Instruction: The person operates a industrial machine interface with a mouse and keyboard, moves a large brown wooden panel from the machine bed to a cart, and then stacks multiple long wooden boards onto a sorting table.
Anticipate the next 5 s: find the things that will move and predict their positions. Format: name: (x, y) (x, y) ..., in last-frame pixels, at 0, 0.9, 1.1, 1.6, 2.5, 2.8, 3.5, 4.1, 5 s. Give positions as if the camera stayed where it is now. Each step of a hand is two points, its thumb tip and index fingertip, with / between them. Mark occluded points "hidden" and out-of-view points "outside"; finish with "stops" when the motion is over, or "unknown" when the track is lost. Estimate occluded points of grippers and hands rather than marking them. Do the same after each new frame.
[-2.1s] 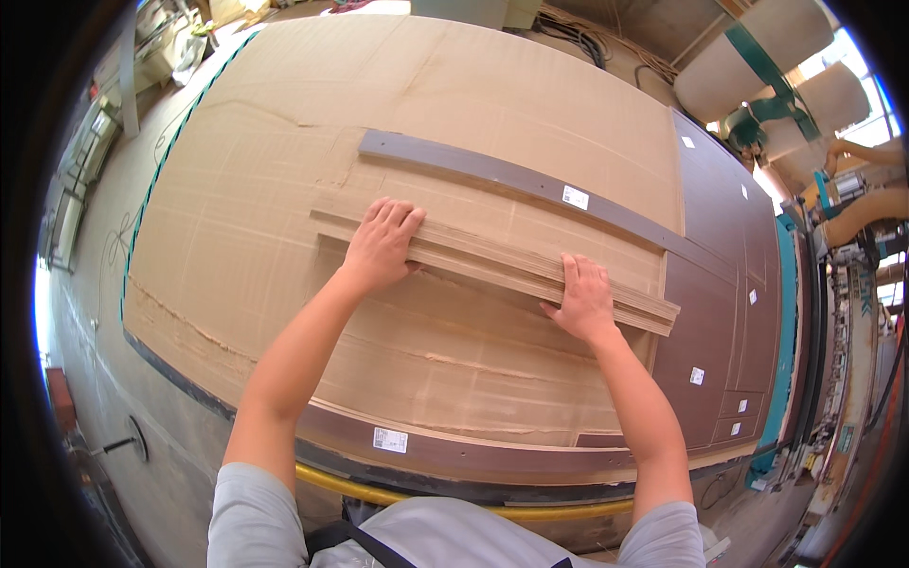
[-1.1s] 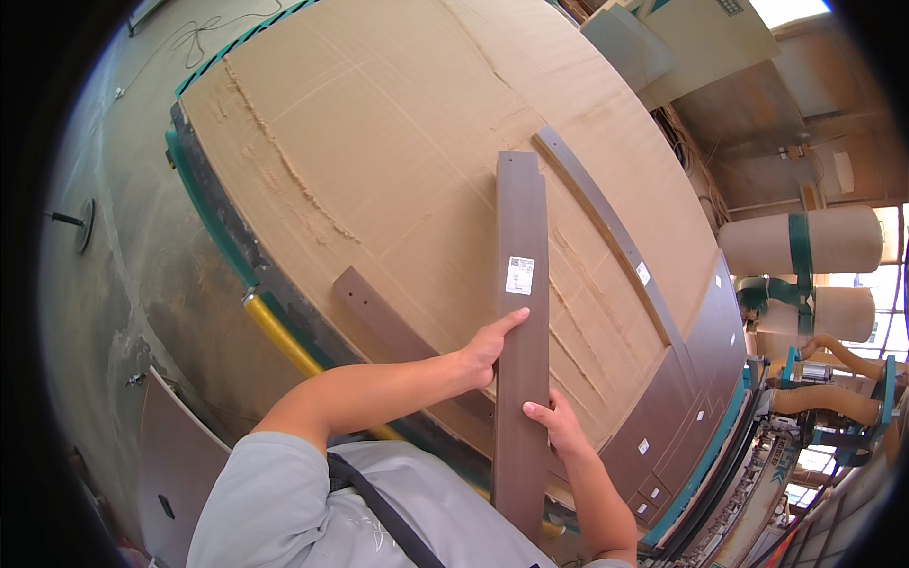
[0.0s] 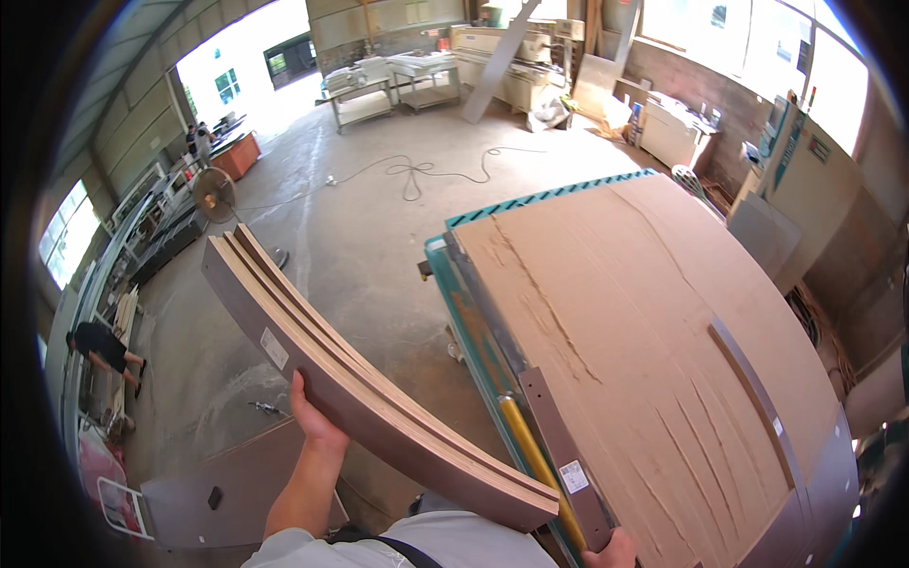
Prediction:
stack of long brown boards: (362, 405) (176, 450) (155, 409) (138, 327) (124, 237) (119, 239) (113, 241) (99, 267) (92, 292)
narrow brown wooden strip: (575, 483) (405, 385) (409, 361) (341, 294) (264, 279) (229, 258) (210, 260) (168, 255) (137, 265)
left hand: (294, 372)/(323, 353) (129, 487)/(123, 474) (109, 443)/(104, 441) (96, 314)/(88, 329) (117, 219)/(110, 221) unknown
right hand: (581, 543)/(608, 526) (426, 411)/(437, 399) (421, 377)/(434, 368) (341, 293)/(350, 288) (258, 272)/(267, 270) (221, 254)/(229, 252) (201, 260)/(206, 258) (164, 255)/(167, 252) (135, 263)/(136, 260)

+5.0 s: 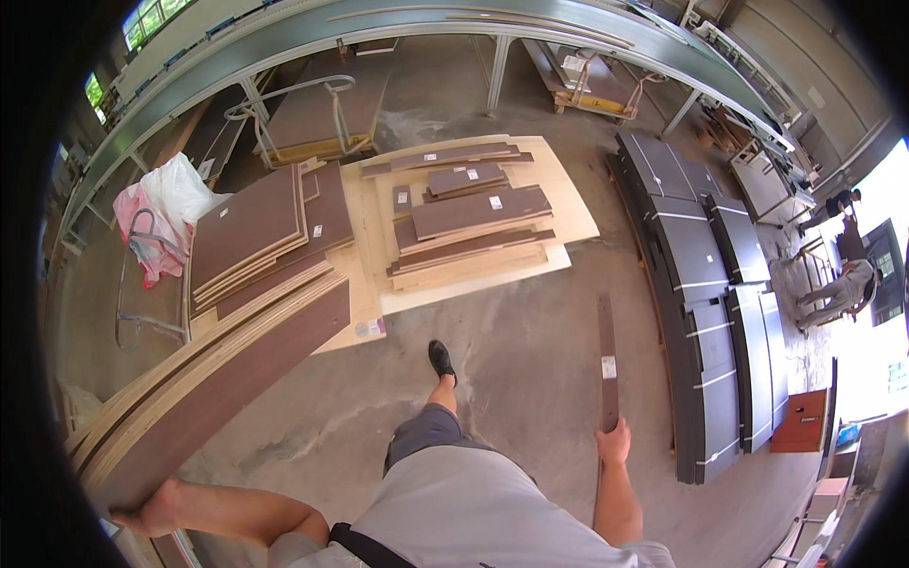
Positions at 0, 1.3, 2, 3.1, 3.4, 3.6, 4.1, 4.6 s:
stack of long brown boards: (206, 390) (365, 240) (329, 233) (323, 245) (369, 245) (414, 216) (589, 187) (661, 187)
narrow brown wooden strip: (609, 395) (460, 170) (468, 167) stops
right hand: (601, 433)/(618, 419) (478, 161)/(472, 157) (461, 171)/(449, 165) (434, 241)/(440, 226) (496, 270)/(485, 259) (501, 255)/(494, 250) (631, 260)/(628, 266) (690, 248)/(687, 261)

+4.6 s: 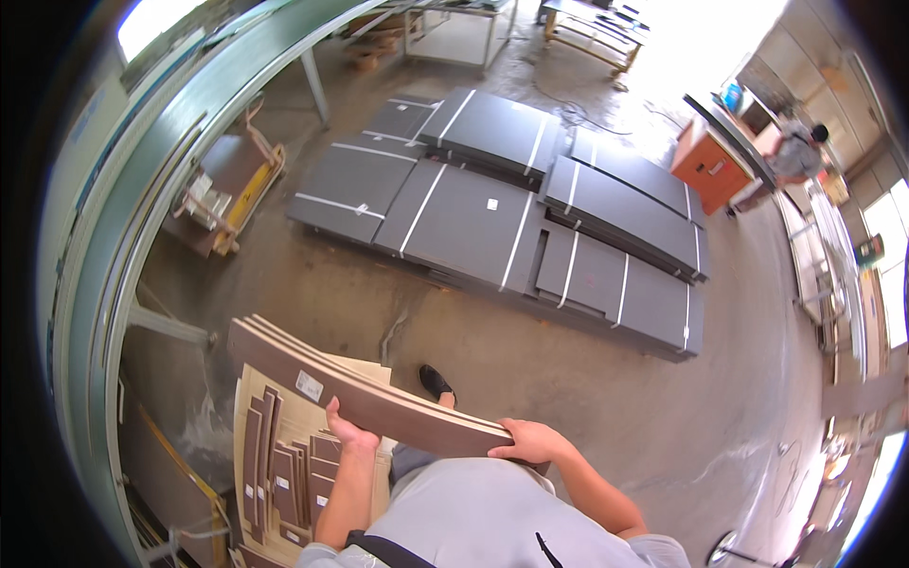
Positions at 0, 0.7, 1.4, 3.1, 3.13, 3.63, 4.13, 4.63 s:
stack of long brown boards: (376, 405) (288, 272) (248, 332) (247, 459) (245, 458) (234, 444) stops
left hand: (333, 397)/(349, 384) (271, 285)/(279, 272) (243, 349)/(242, 336) (316, 302)/(321, 296) (313, 308)/(319, 303) (283, 352)/(291, 354) (242, 418)/(258, 432) (248, 414)/(261, 421)
right hand: (491, 456)/(501, 430) (413, 241)/(409, 232) (279, 229)/(274, 238) (251, 411)/(247, 417) (251, 414)/(244, 421) (247, 430)/(238, 431) (248, 427)/(239, 430) (235, 428)/(242, 426)

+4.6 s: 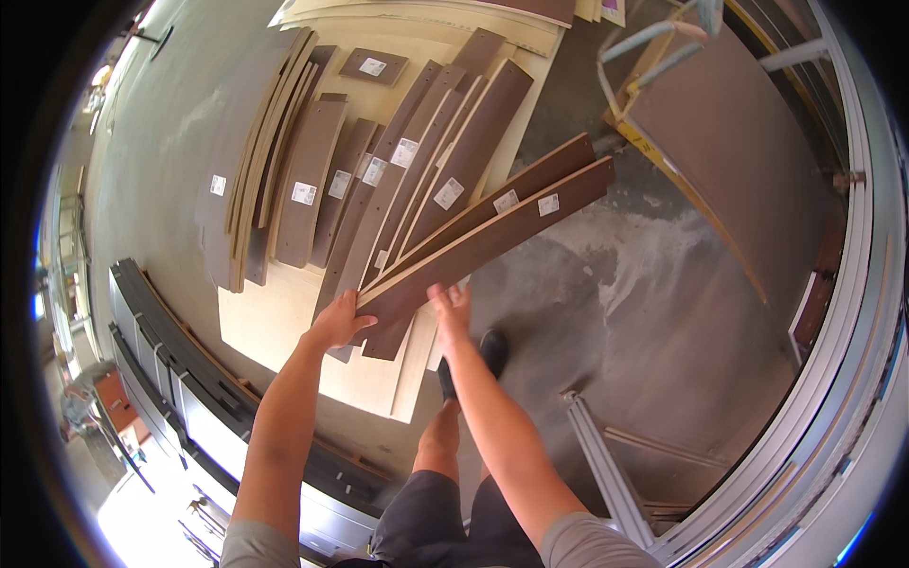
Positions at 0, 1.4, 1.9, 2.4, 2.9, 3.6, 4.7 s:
stack of long brown boards: (480, 239) (497, 239) (490, 225) (477, 231) (475, 222) (458, 208) (456, 203)
left hand: (370, 323)/(351, 304) (410, 365)/(387, 358) (418, 363)/(386, 357) (390, 351)/(362, 350) (387, 353)/(364, 346) (387, 347)/(336, 349) (408, 192)/(374, 178)
right hand: (428, 289)/(455, 279) (471, 225)/(475, 227) (453, 215)/(462, 211) (456, 199)/(453, 209) (451, 194)/(445, 206) (425, 178)/(422, 187) (421, 176)/(412, 188)

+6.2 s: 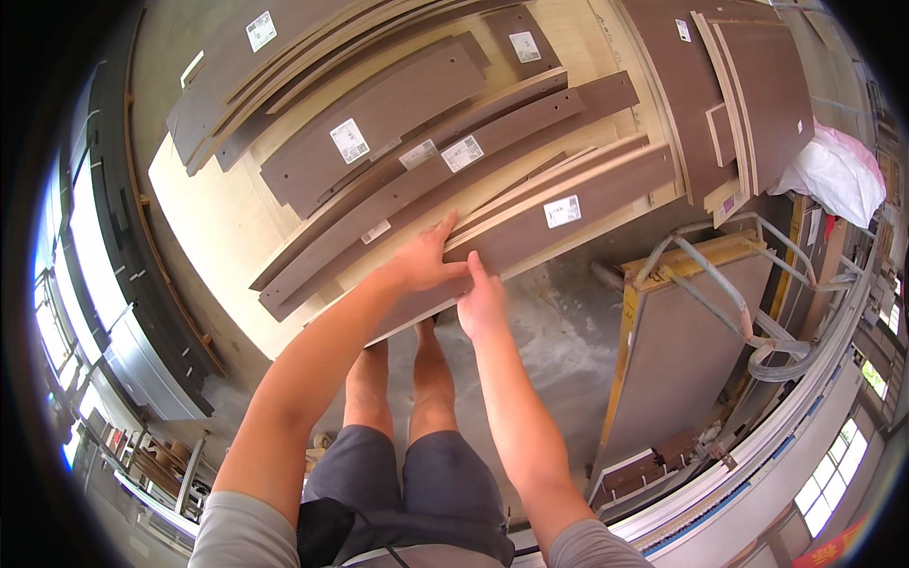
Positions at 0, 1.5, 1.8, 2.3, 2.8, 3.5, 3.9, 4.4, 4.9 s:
stack of long brown boards: (511, 239) (456, 186) (456, 186) (456, 186) hidden hidden hidden hidden hidden
left hand: (468, 270)/(451, 212) (284, 423)/(278, 402) (264, 485)/(264, 469) (233, 546)/(228, 531) outside/(196, 561) (174, 542)/(169, 534) (143, 519)/(140, 512) (106, 486)/(101, 477) unknown
right hand: (479, 253)/(471, 245) (498, 384)/(517, 364) (432, 389)/(453, 358) (227, 449)/(218, 422) (200, 388)/(197, 383) (163, 433)/(158, 420) (131, 427)/(129, 417) (97, 452)/(92, 444) (90, 408)/(89, 399)

